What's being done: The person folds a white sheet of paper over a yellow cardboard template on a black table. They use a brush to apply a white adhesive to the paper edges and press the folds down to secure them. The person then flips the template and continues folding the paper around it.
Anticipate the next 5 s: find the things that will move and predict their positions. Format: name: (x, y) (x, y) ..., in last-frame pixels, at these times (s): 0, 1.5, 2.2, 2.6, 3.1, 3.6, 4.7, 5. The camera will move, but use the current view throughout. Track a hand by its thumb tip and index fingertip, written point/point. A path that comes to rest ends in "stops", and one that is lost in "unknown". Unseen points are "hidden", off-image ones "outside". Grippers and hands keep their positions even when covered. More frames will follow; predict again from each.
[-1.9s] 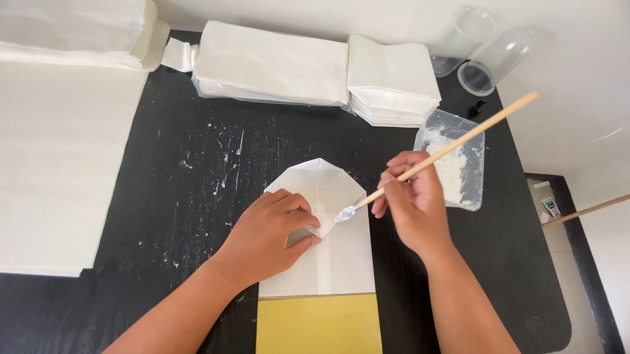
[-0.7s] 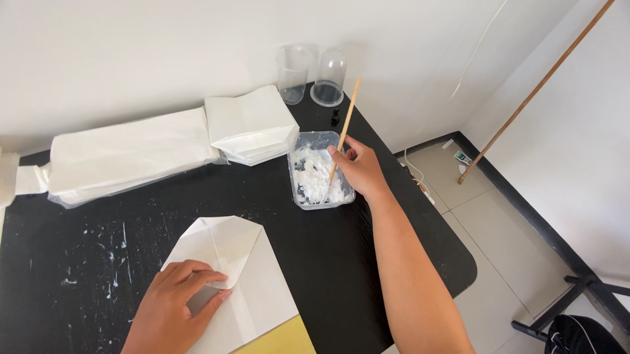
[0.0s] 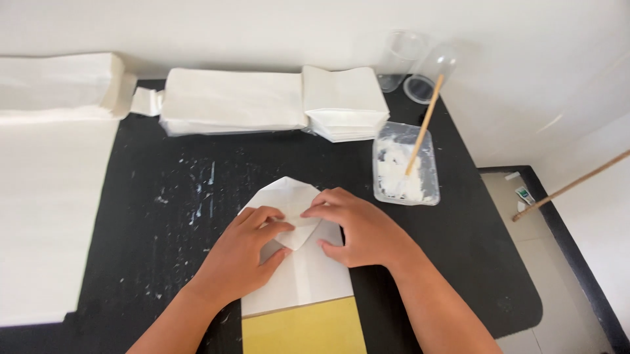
white paper folded around yellow cardboard template: (297, 260) (290, 254) (291, 247) stops
left hand: (287, 250)/(292, 231) (274, 246)/(279, 223) (257, 243)/(259, 232) (258, 240)/(260, 230) (251, 242)/(257, 236) (250, 239)/(254, 232) (272, 247)/(272, 221) (262, 240)/(260, 229)
right hand: (322, 243)/(302, 219) (296, 234)/(287, 211) (301, 218)/(289, 202) (299, 226)/(290, 203) (294, 234)/(289, 209) (297, 229)/(294, 199) (292, 234)/(286, 212) (290, 234)/(285, 206)

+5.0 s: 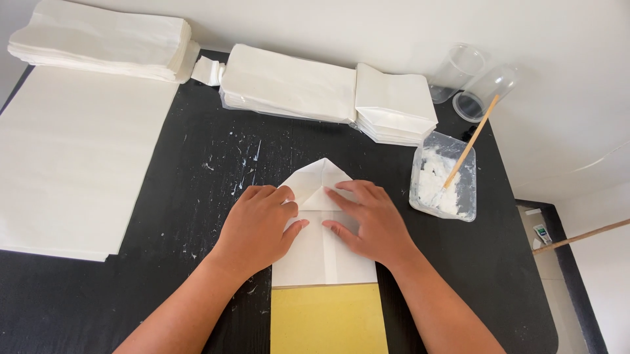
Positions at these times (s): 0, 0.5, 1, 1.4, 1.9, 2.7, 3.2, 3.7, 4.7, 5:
wooden glue brush: (469, 148) (469, 148) (469, 148) (469, 148) (469, 148) (469, 148) (469, 148) (469, 148) (514, 147) (544, 138)
left hand: (299, 223)/(296, 212) (309, 227)/(312, 204) (312, 225)/(311, 201) (308, 231)/(312, 201) (311, 233)/(313, 205) (314, 229)/(313, 202) (305, 225)/(310, 200) (327, 231)/(329, 194) (327, 252)/(336, 213) (327, 251)/(338, 212)
right hand: (327, 222)/(326, 195) (324, 242)/(327, 191) (333, 232)/(337, 189) (327, 221)/(322, 196) (329, 213)/(327, 189) (337, 218)/(335, 202) (319, 218)/(314, 194) (498, 156)/(498, 137) (491, 156)/(503, 142) (500, 157)/(511, 147)

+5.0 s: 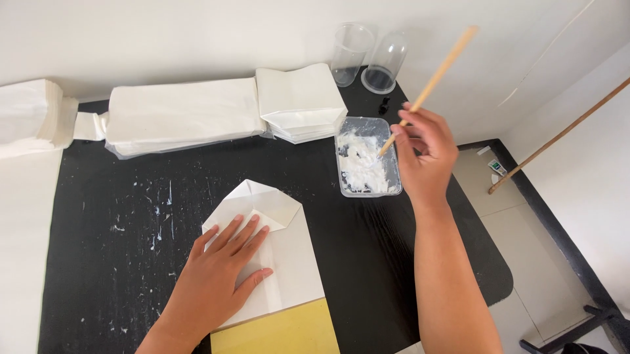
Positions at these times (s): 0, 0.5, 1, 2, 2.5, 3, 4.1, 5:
wooden glue brush: (420, 100) (421, 101) (459, 106) (311, 182) (279, 197) (275, 199) (287, 189) (284, 194)
white paper folded around yellow cardboard template: (266, 266) (266, 266) (264, 266) (253, 277) stops
left hand: (267, 272)/(267, 228) (266, 272)/(259, 225) (263, 271)/(253, 216) (283, 259)/(261, 217) stops
right hand: (395, 127)/(400, 115) (397, 127)/(400, 117) (435, 120)/(472, 106) (306, 182)/(314, 178) (263, 198)/(275, 194) (257, 200)/(268, 198) (269, 188)/(279, 188) (265, 193)/(277, 188)

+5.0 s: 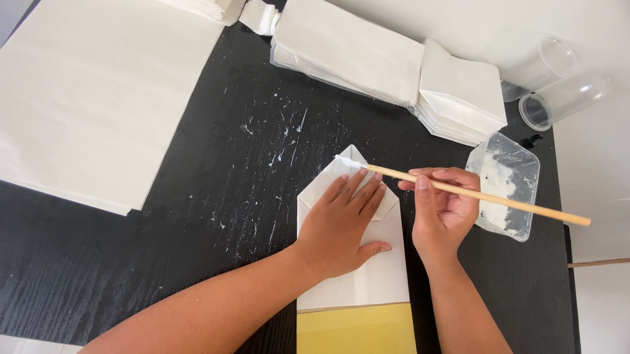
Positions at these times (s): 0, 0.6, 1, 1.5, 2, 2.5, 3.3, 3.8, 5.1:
wooden glue brush: (463, 191) (464, 203) (466, 205) (461, 202) (477, 208) (459, 189) (474, 191) (482, 200) (475, 202)
right hand: (423, 176)/(438, 178) (412, 186)/(435, 180) (413, 187)/(435, 180) (412, 183)/(431, 180) (428, 182)/(446, 183) (421, 176)/(437, 182) (435, 172)/(452, 178) (440, 176)/(463, 181) (427, 181)/(447, 176)

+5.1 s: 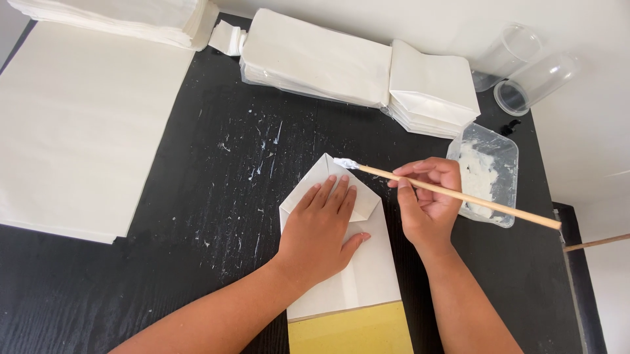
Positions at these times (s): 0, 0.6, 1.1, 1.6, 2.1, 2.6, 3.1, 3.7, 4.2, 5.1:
wooden glue brush: (447, 193) (460, 194) (460, 193) (462, 175) (464, 177) (478, 182) (452, 188) (541, 188) (544, 163) (516, 148)
left hand: (368, 236)/(351, 193) (368, 237)/(351, 193) (367, 237)/(351, 198) (367, 238)/(351, 200) (367, 239)/(351, 200) (367, 240)/(352, 200) (368, 240)/(351, 200) (367, 240)/(354, 197) (360, 243)/(358, 196) (328, 208)/(312, 163)
right hand: (400, 178)/(418, 170) (411, 181)/(430, 172) (409, 181)/(425, 174) (427, 162)/(437, 163) (424, 163)/(434, 164) (433, 171)/(443, 167) (407, 174)/(420, 167) (497, 168)/(518, 164) (530, 156)/(535, 149) (542, 156)/(580, 149)

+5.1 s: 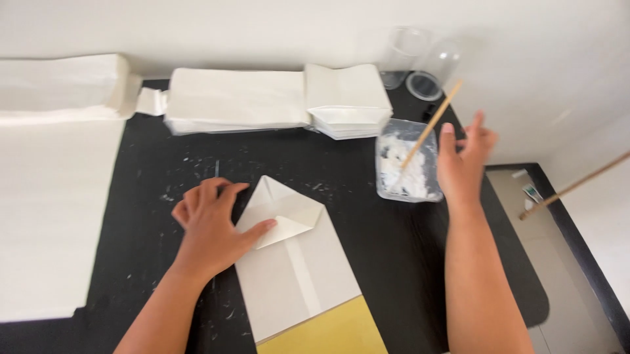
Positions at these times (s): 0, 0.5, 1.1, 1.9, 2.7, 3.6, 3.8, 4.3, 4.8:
left hand: (268, 227)/(247, 190) (272, 223)/(260, 193) (275, 230)/(272, 190) (274, 243)/(272, 221) (275, 241)/(274, 223) (272, 240)/(269, 223) (270, 240)/(261, 218) (277, 249)/(271, 224) (275, 248)/(270, 226)
right hand: (447, 130)/(476, 116) (288, 218)/(289, 174) (286, 220)/(281, 178) (289, 236)/(282, 214) (288, 238)/(283, 217) (292, 232)/(289, 209) (290, 235)/(286, 213) stops

